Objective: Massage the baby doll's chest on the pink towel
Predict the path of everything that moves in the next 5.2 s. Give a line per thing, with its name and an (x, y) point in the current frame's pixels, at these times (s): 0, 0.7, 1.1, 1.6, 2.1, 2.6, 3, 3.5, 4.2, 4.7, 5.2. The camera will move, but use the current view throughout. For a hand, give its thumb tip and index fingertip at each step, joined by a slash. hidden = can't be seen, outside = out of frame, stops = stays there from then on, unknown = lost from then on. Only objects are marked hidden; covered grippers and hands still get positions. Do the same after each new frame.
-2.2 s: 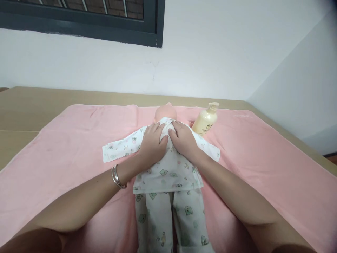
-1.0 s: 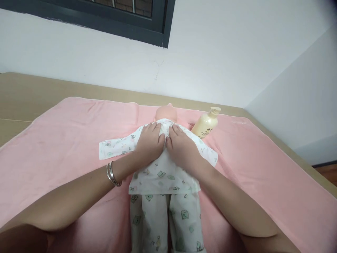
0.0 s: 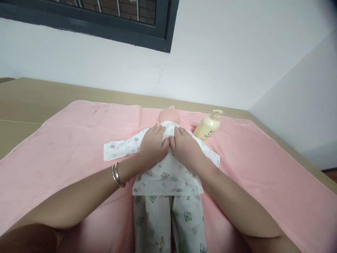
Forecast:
left hand: (165, 137)/(166, 130) (164, 135)/(166, 132) (167, 140)/(168, 131) (165, 138)/(165, 127) (167, 140)/(168, 132) (171, 144)/(169, 132) (163, 135)/(165, 135) (166, 134)/(166, 132) (169, 143)/(168, 132) stops
right hand: (171, 138)/(174, 129) (172, 140)/(174, 132) (173, 133)/(172, 133) (173, 138)/(172, 128) (176, 133)/(174, 134) (177, 134)/(176, 140) (173, 142)/(171, 142) (173, 141)/(172, 134) (173, 135)/(172, 134) (176, 133)/(174, 131) (176, 132)/(174, 131)

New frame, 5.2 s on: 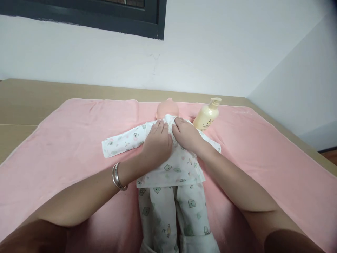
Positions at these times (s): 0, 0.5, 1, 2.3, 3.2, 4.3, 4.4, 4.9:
left hand: (168, 134)/(167, 124) (168, 135)/(166, 124) (168, 135)/(166, 123) (167, 135)/(166, 125) (167, 134)/(167, 123) (162, 130)/(161, 121) stops

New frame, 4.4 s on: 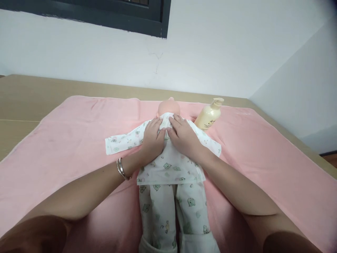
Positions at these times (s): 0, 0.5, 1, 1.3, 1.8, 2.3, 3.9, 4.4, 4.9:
left hand: (163, 128)/(164, 119) (163, 129)/(164, 119) (161, 110)/(159, 104) (199, 85)/(205, 93) (196, 86)/(208, 93) (178, 85)/(186, 96) (169, 85)/(217, 102) (172, 113)/(204, 121) (193, 128)/(229, 129)
right hand: (171, 127)/(169, 117) (172, 125)/(171, 111) (213, 120)/(207, 103) (218, 96)/(226, 80) (206, 98)/(207, 94) (205, 100)/(207, 95) (156, 153)/(168, 105) (182, 171)/(191, 99) (169, 209)/(155, 143)

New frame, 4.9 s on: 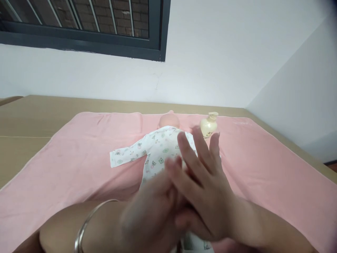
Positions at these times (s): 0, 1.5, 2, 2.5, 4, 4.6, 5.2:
left hand: (183, 148)/(215, 146) (160, 140)/(165, 134) (167, 145)/(167, 133) (170, 146)/(170, 136) (168, 141)/(166, 132) stops
right hand: (166, 216)/(154, 161) (171, 145)/(176, 132) (173, 139)/(179, 130) (172, 137)/(177, 131) (173, 140)/(176, 130) (172, 148)/(177, 134) (173, 146)/(170, 137)

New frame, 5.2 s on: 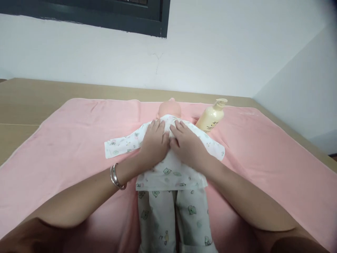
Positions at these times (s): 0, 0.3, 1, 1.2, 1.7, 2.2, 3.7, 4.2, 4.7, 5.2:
left hand: (166, 133)/(165, 123) (165, 133)/(164, 123) (168, 138)/(167, 125) (162, 131)/(162, 121) (164, 131)/(163, 121) (164, 130)/(164, 120) (168, 131)/(167, 121) (165, 128)/(168, 121) (168, 133)/(168, 123) (173, 141)/(173, 129)
right hand: (173, 137)/(170, 127) (172, 138)/(173, 124) (173, 136)/(175, 124) (166, 149)/(165, 132) (168, 142)/(167, 129) (167, 143)/(165, 129) (171, 139)/(173, 125) (172, 137)/(175, 123) (173, 136)/(176, 124) (174, 128)/(174, 121)

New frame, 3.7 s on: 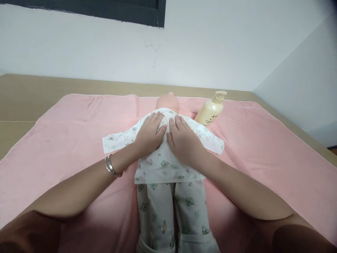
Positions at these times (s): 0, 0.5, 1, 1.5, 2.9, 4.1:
left hand: (165, 125)/(164, 115) (162, 123)/(166, 116) (165, 127)/(165, 117) (170, 135)/(171, 123) (158, 125)/(162, 117) (180, 91)/(190, 97)
right hand: (168, 133)/(170, 120) (169, 131)/(172, 117) (170, 130)/(173, 118) (171, 122)/(172, 115) (167, 137)/(165, 121) (209, 91)/(205, 97)

